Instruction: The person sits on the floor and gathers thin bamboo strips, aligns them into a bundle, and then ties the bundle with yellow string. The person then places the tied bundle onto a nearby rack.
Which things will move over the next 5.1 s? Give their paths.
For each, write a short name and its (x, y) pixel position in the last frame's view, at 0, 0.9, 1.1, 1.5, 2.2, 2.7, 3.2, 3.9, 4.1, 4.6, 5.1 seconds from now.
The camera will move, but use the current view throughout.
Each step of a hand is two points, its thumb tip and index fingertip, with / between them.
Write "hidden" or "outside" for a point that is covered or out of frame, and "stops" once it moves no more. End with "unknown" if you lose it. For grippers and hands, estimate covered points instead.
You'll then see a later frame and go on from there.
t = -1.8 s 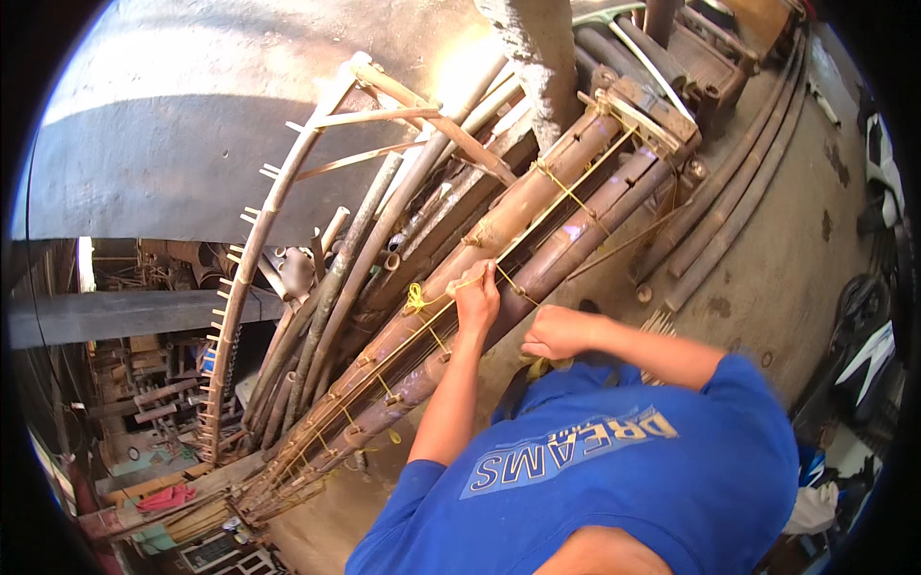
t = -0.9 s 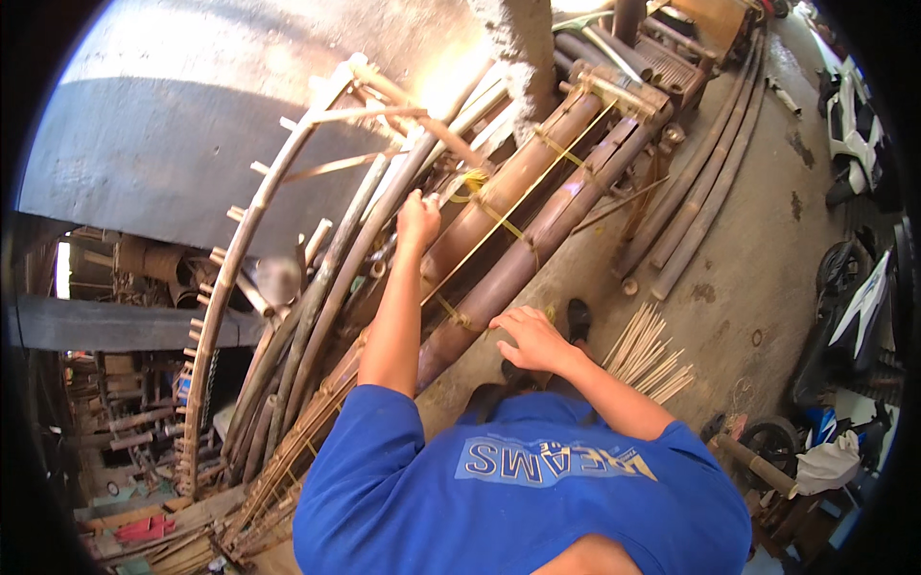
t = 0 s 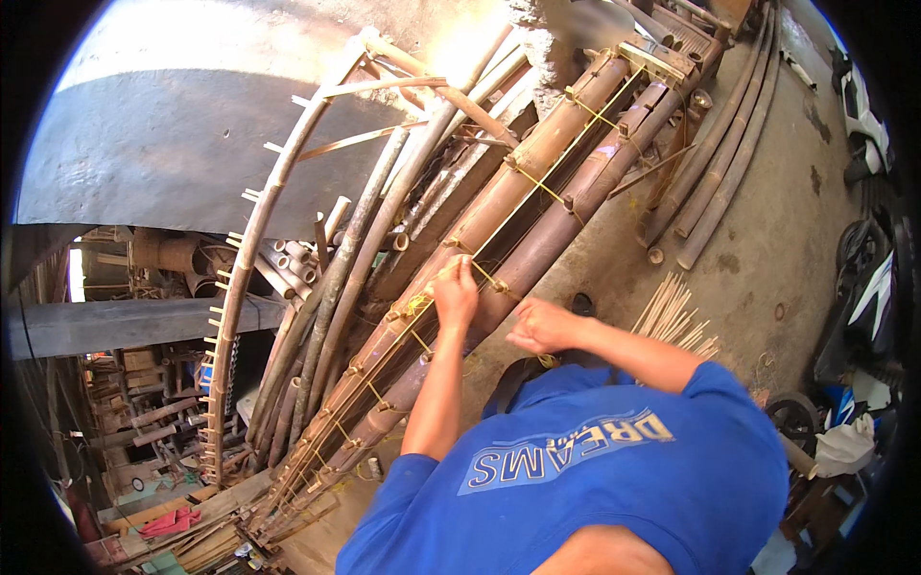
yellow string: (492, 280) (466, 267) (466, 267) (466, 267) (466, 267) (466, 267) (466, 267) hidden hidden hidden hidden
yellow string: (414, 328) (337, 375) (340, 309) (418, 335) (404, 344) (404, 344) (404, 344) (404, 344) (404, 344) (404, 344) hidden
yellow string: (371, 388) (371, 388) (371, 388) (355, 406) (322, 443) (290, 402) (368, 390) (358, 396) stops
yellow string: hidden (340, 432) (340, 432) (340, 432) (340, 432) (340, 432) (336, 416) (332, 390) (251, 427) (336, 429) (333, 433)
yellow string: hidden hidden hidden hidden (309, 462) (309, 462) (309, 462) (309, 462) (309, 462) (287, 468) (267, 473)
left hand: (460, 256)/(466, 260) (413, 323)/(407, 315) (411, 324)/(414, 318) (372, 286)/(384, 289) (380, 375)/(372, 365) (373, 373)/(378, 366) (345, 326)/(347, 321) (347, 410)/(350, 400) (340, 411)/(346, 407) (317, 371)/(321, 365) (323, 447)/(313, 435)
right hand: (504, 344)/(526, 342) (363, 370)/(371, 358) (358, 322)/(382, 329) (446, 395)/(464, 396) (319, 429)/(314, 428) (346, 418)/(368, 420) (407, 436)/(408, 429) (307, 406)/(319, 395) (313, 453)/(333, 453) (374, 469)/(369, 461) (283, 472)/(289, 464)

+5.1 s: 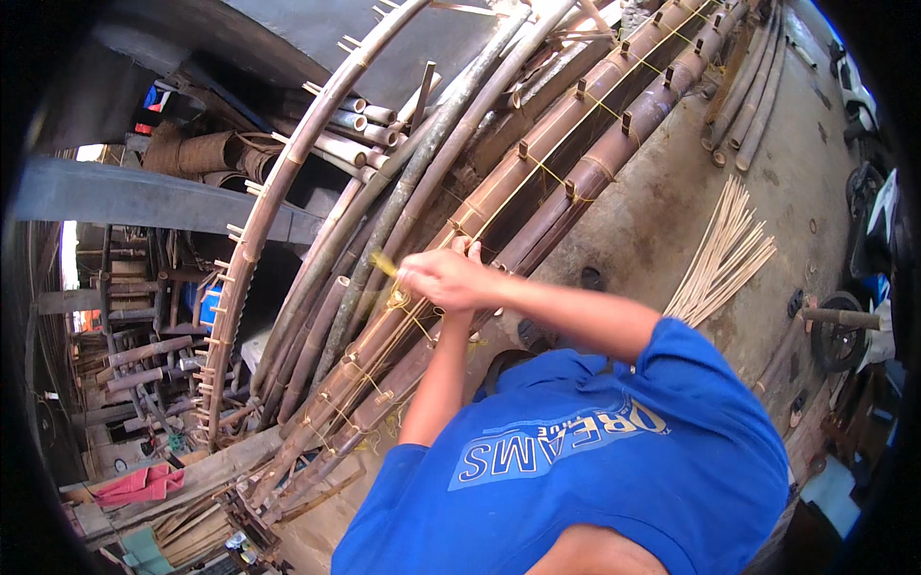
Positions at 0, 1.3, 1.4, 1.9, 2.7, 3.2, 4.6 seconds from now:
yellow string: (386, 267) (483, 219) stops
yellow string: (410, 312) (454, 316) (334, 359) (430, 335) (430, 314) stops
yellow string: hidden (368, 378) (368, 378) (368, 378) (376, 369) (306, 376) (384, 356)
left hand: (478, 249)/(461, 231) (417, 320)/(415, 313) (431, 316)/(422, 301) (417, 310)/(423, 307) (362, 359)/(363, 350) (378, 358)/(384, 355) (353, 392)/(356, 383)
right hand: (420, 265)/(423, 264) (452, 331)/(441, 336) (360, 373)/(361, 369) (425, 372)/(448, 371) (411, 391)/(405, 395) (325, 353)/(348, 357) (304, 386)/(322, 384)

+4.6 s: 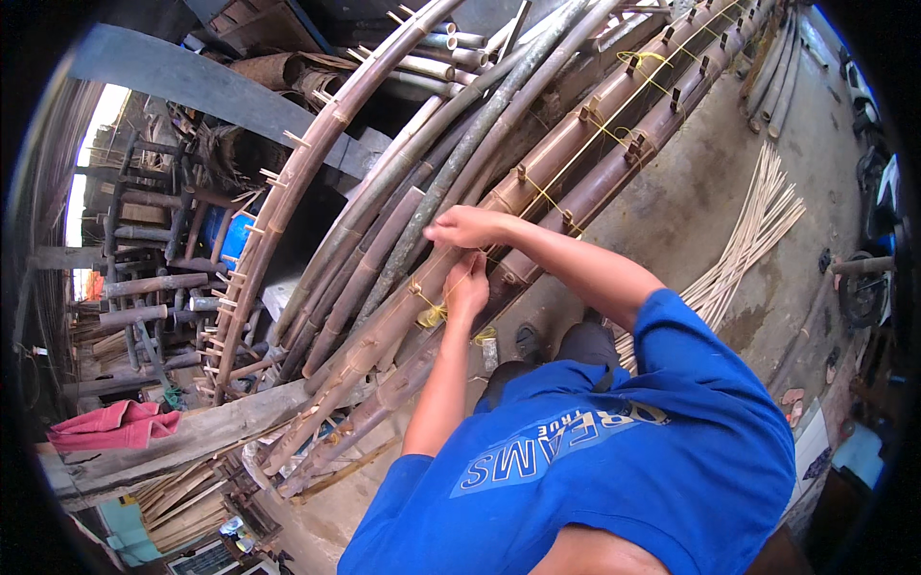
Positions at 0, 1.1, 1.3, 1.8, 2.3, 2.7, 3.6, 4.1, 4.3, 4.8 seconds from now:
thin bamboo strip: hidden hidden hidden hidden hidden hidden (720, 284) (820, 204) (817, 106) (684, 45)
yellow string: (436, 287) (486, 254) (486, 254) (486, 254) (486, 254) hidden hidden hidden hidden hidden
yellow string: (430, 310) (436, 312) (323, 369) (340, 307) (450, 319) hidden hidden hidden hidden hidden
left hand: (482, 255)/(478, 252) (437, 310)/(431, 302) (435, 316)/(428, 313) (432, 311)/(434, 309) (402, 248)/(399, 246) (629, 186)/(626, 178) (701, 318)/(696, 312) (736, 246)/(733, 234) (772, 153)/(769, 130) (665, 73)/(656, 85)
right hand: (430, 227)/(448, 235) (476, 304)/(464, 316) (345, 374)/(359, 373) (403, 347)/(425, 346) (566, 298)/(564, 322) (637, 291)/(632, 295) (719, 292)/(719, 297) (814, 213)/(810, 213) (813, 104)/(807, 101) (688, 35)/(681, 41)

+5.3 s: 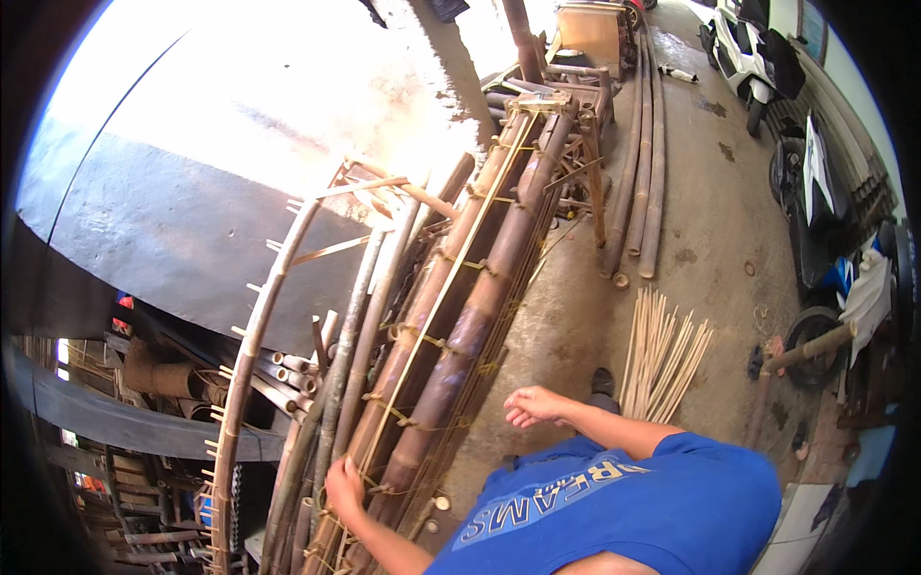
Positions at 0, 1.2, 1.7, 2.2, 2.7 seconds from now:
thin bamboo strip: (386, 417) (495, 196) (494, 203) (497, 199) (493, 195)
yellow string: (497, 200) (518, 153) (470, 151) (520, 163) (505, 163)
left hand: (352, 459)/(349, 459) (515, 172)/(506, 172) (510, 176)/(506, 179) (465, 147)/(468, 154) (534, 132)/(528, 136)
right hand: (508, 399)/(504, 407) (552, 154)/(543, 157) (467, 138)/(476, 151) (598, 133)/(602, 146) (581, 144)/(577, 149)

